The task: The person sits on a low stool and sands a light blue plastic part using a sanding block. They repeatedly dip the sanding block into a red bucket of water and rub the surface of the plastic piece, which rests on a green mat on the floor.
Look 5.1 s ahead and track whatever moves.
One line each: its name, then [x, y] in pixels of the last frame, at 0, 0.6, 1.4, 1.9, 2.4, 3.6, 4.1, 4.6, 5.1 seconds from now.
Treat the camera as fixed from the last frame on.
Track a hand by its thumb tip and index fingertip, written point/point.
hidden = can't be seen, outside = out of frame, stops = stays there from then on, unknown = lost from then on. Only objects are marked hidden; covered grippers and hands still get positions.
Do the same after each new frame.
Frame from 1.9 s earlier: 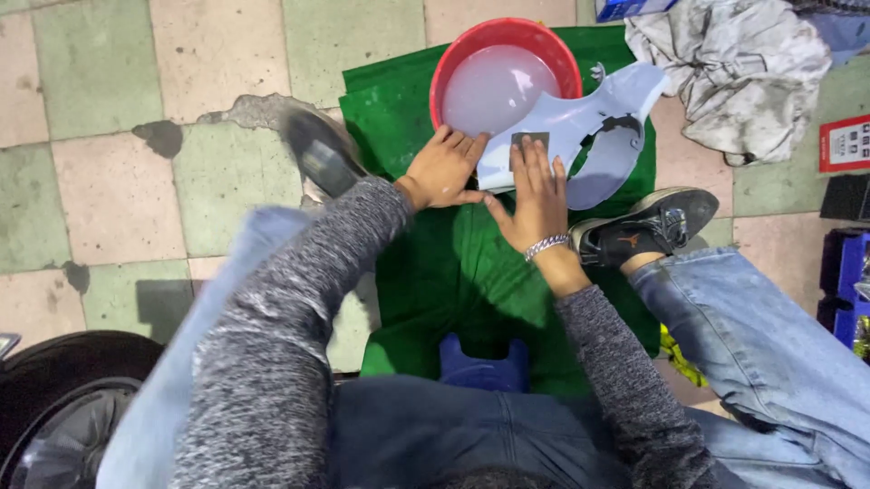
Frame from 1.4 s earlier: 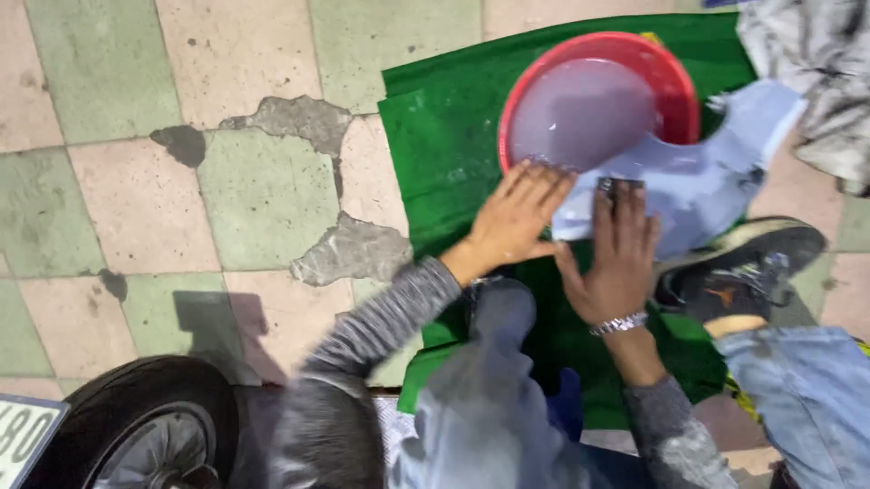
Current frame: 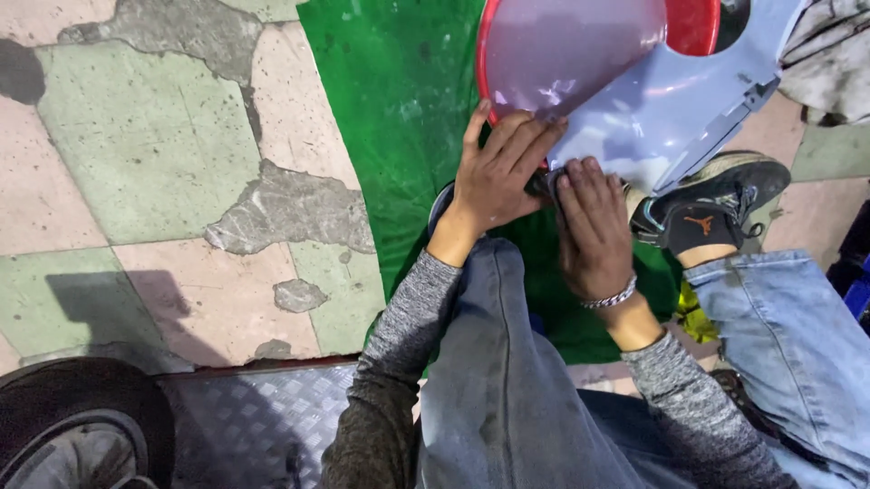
light blue plastic fairing part: [687, 102] [683, 95] [683, 92] [684, 91] [681, 88] stops
small dark sanding block: [568, 187] [625, 153] [590, 171] [595, 167] [573, 175] [591, 171] [558, 186] [582, 179] [584, 176]
left hand: [566, 173]/[562, 122] [578, 180]/[568, 121] [570, 172]/[569, 120] [576, 178]/[571, 119] [571, 179]/[568, 120] [575, 176]/[571, 115] [556, 166]/[568, 119] [554, 158]/[567, 119] [559, 156]/[568, 117]
right hand: [556, 211]/[556, 177] [599, 178]/[605, 148] [571, 195]/[575, 157] [579, 191]/[579, 155] [557, 201]/[559, 164] [572, 199]/[575, 165] [548, 212]/[548, 177] [557, 207]/[553, 174] [557, 208]/[556, 171]

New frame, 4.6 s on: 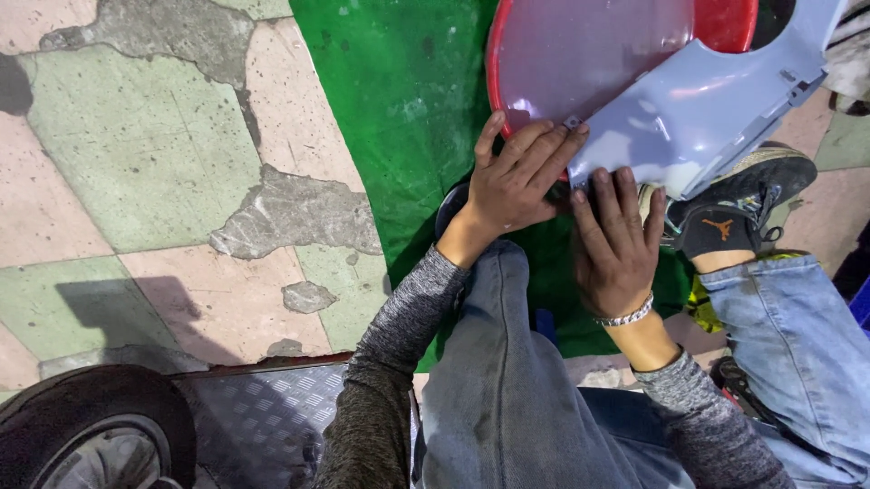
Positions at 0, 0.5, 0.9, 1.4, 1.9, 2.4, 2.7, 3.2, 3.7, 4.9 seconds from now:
small dark sanding block: [601, 193] [604, 191] [609, 198] [625, 198] [608, 183] [606, 186] [610, 182] [640, 171] [595, 191] [633, 172]
left hand: [572, 174]/[586, 133] [578, 172]/[588, 131] [573, 172]/[594, 128] [601, 182]/[592, 130] [572, 166]/[591, 127] [564, 163]/[590, 124] [555, 167]/[592, 128] [600, 179]/[589, 128] [590, 176]/[586, 126] [602, 183]/[591, 131]
right hand: [573, 221]/[570, 188] [574, 222]/[574, 186] [582, 231]/[580, 198] [601, 232]/[596, 201] [579, 225]/[577, 190] [574, 225]/[575, 188] [581, 225]/[580, 187] [609, 200]/[617, 159] [580, 228]/[574, 187] [604, 197]/[626, 153]

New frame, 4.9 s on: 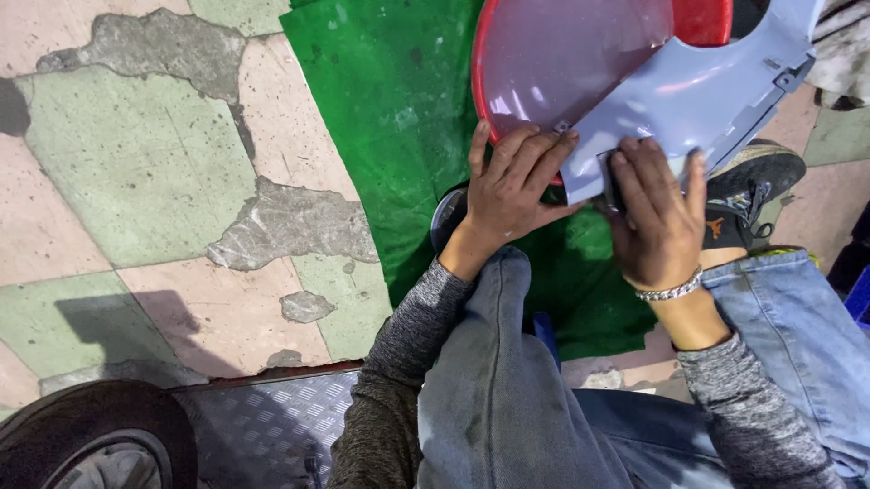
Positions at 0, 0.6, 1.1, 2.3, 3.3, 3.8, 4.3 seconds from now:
small dark sanding block: [621, 174] [571, 198] [621, 161] [576, 193] [611, 168] [626, 171] [677, 132]
left hand: [591, 185]/[578, 134] [582, 178]/[576, 136] [593, 181]/[578, 134] [579, 174]/[576, 133] [582, 190]/[574, 137] [594, 200]/[576, 139] [602, 199]/[581, 139]
right hand: [594, 198]/[613, 155] [568, 226]/[561, 192] [607, 188]/[609, 151] [565, 226]/[558, 190] [613, 198]/[604, 160] [620, 197]/[623, 158] [656, 167]/[664, 123]

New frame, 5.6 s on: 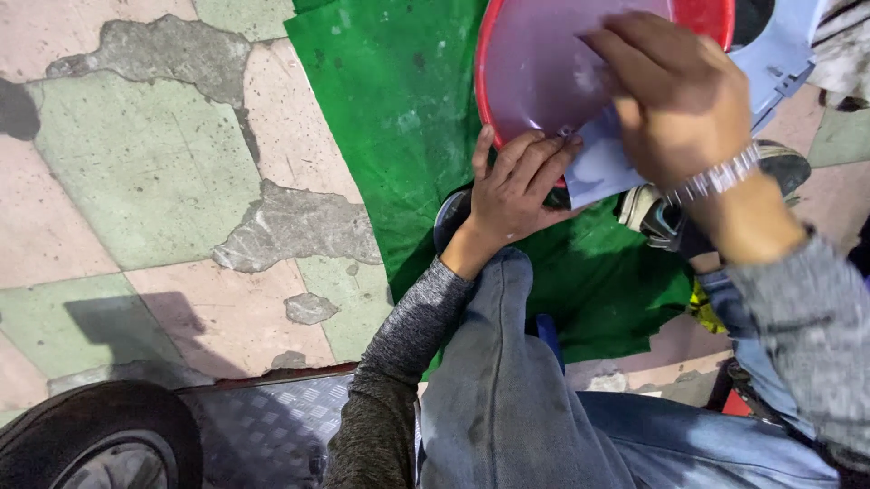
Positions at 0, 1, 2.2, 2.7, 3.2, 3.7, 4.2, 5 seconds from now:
small dark sanding block: hidden [592, 184] [650, 148] [665, 157] [747, 91] [672, 155] [689, 157] [656, 115]
right hand: [599, 65]/[591, 38] [612, 205]/[582, 181] [665, 177]/[644, 133] [681, 190]/[657, 150] [750, 130]/[747, 80] [686, 189]/[668, 146] [674, 213]/[677, 159] [609, 173]/[634, 110]

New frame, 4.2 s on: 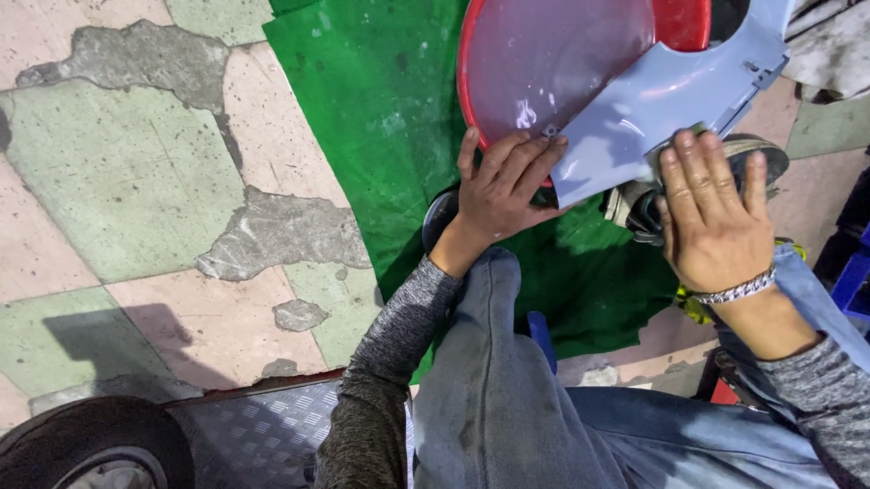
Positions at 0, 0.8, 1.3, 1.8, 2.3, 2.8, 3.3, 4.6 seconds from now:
small dark sanding block: [673, 153] [639, 113] [588, 153] [598, 127] [584, 138] [587, 137] [571, 135] [549, 138]
left hand: [584, 201]/[561, 140] [581, 196]/[561, 139] [570, 199]/[558, 144] [579, 195]/[555, 156] [573, 199]/[557, 152] [573, 197]/[548, 154] [549, 197]/[473, 149] [537, 199]/[533, 167]
right hand: [659, 209]/[661, 156] [595, 171]/[618, 108] [562, 193]/[574, 133] [570, 168]/[574, 116] [561, 173]/[573, 121] [576, 175]/[574, 126] [563, 178]/[562, 126] [492, 209]/[539, 128]

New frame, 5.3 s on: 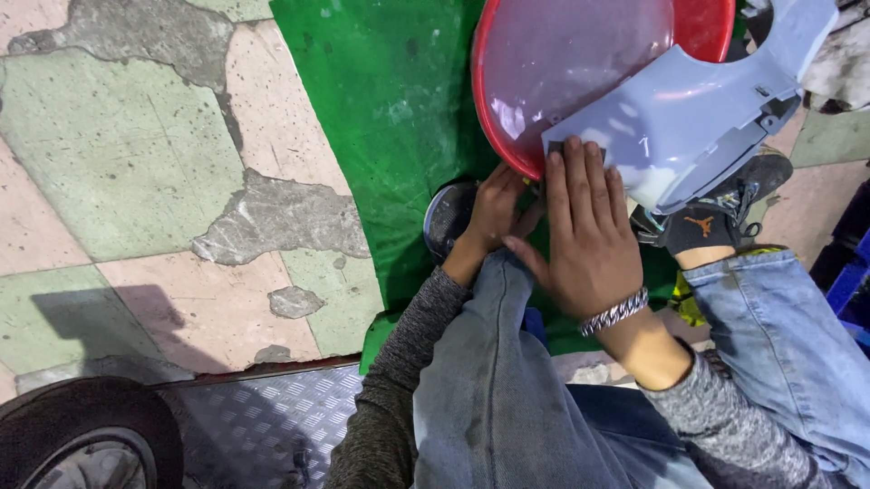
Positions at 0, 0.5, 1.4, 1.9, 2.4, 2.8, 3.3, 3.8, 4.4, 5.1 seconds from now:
small dark sanding block: [568, 156] [563, 151] [560, 156] [563, 155] [602, 129] [566, 154] [601, 129] [599, 147] [603, 135] [593, 137]
right hand: [501, 231]/[554, 148] [509, 214]/[553, 133] [518, 240]/[551, 129] [513, 241]/[550, 128] [539, 219]/[583, 107] [528, 240]/[557, 130] [542, 221]/[584, 103] [560, 199]/[576, 137] [536, 212]/[575, 117] [533, 215]/[576, 117]

